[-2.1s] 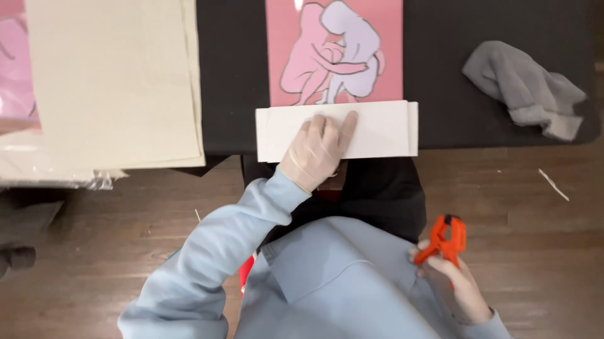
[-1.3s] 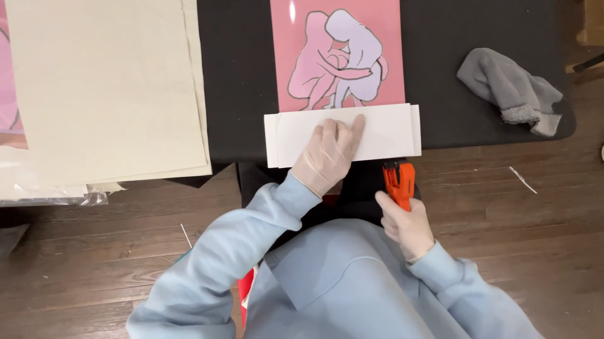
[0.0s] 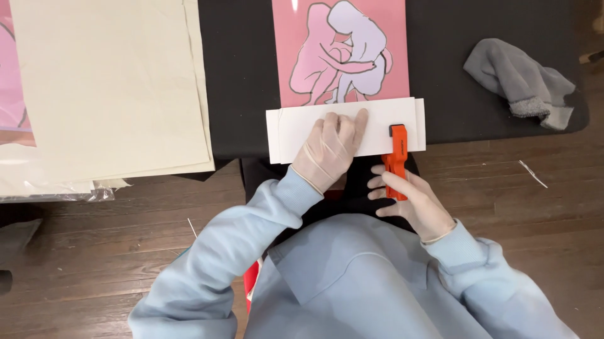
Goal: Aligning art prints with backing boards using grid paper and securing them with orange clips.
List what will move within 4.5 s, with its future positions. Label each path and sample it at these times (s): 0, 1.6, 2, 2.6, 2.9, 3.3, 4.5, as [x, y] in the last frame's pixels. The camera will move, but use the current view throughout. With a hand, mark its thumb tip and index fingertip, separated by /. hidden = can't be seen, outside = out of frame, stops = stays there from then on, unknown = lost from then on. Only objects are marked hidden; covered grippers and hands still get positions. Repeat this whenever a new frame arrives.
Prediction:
orange spring clip: [397, 160] [409, 167] stops
orange spring clip: hidden hidden [573, 126] [346, 194] [332, 166] [328, 156] hidden
left hand: [344, 139]/[361, 107] [352, 179]/[352, 159] [344, 173]/[346, 143] [317, 120]/[355, 105] [317, 113]/[350, 102] [329, 113]/[349, 106] [343, 186]/[351, 153]

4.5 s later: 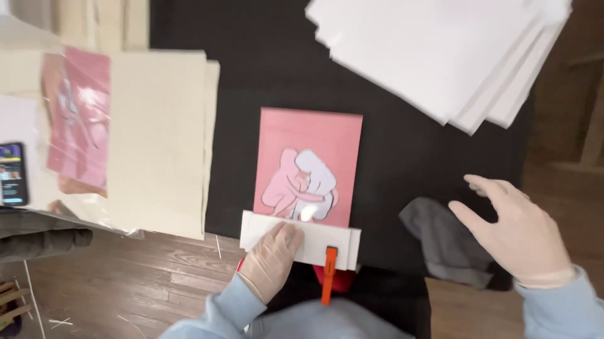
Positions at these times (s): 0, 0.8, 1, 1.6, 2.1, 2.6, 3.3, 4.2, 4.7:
white paper sheet: [429, 49] [429, 49] outside outside [294, 118] [292, 118] [306, 115] [292, 127] [292, 122]
gray cloth: [442, 243] [442, 243] [442, 243] [442, 243] [442, 243] [442, 243] [442, 243] [442, 243] [379, 161]
left hand: [285, 251]/[297, 228] [340, 235]/[315, 204] [340, 223]/[307, 198] [353, 217]/[310, 207] [359, 217]/[310, 209] [354, 208]/[302, 205] [354, 210]/[298, 207] [357, 164]/[296, 146] [356, 164]/[294, 144]
right hand: [452, 206]/[470, 174] [420, 106]/[413, 74] [429, 96]/[417, 70] [442, 65]/[422, 55] [385, 160]/[347, 163] [330, 146]/[289, 128] [340, 163]/[293, 121] [364, 139]/[349, 117] [401, 156]/[377, 147]

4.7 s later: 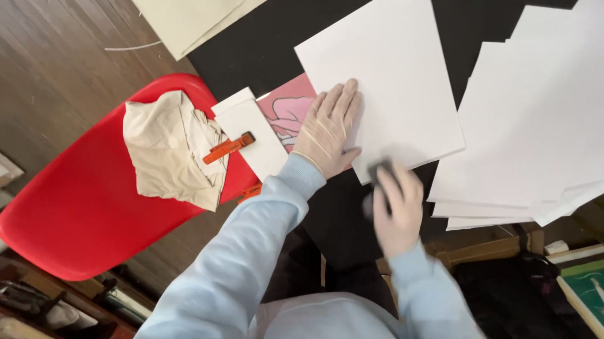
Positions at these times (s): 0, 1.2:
gray cloth: [379, 184] [394, 98]
right hand: [379, 188]/[381, 170] [375, 88]/[365, 70]

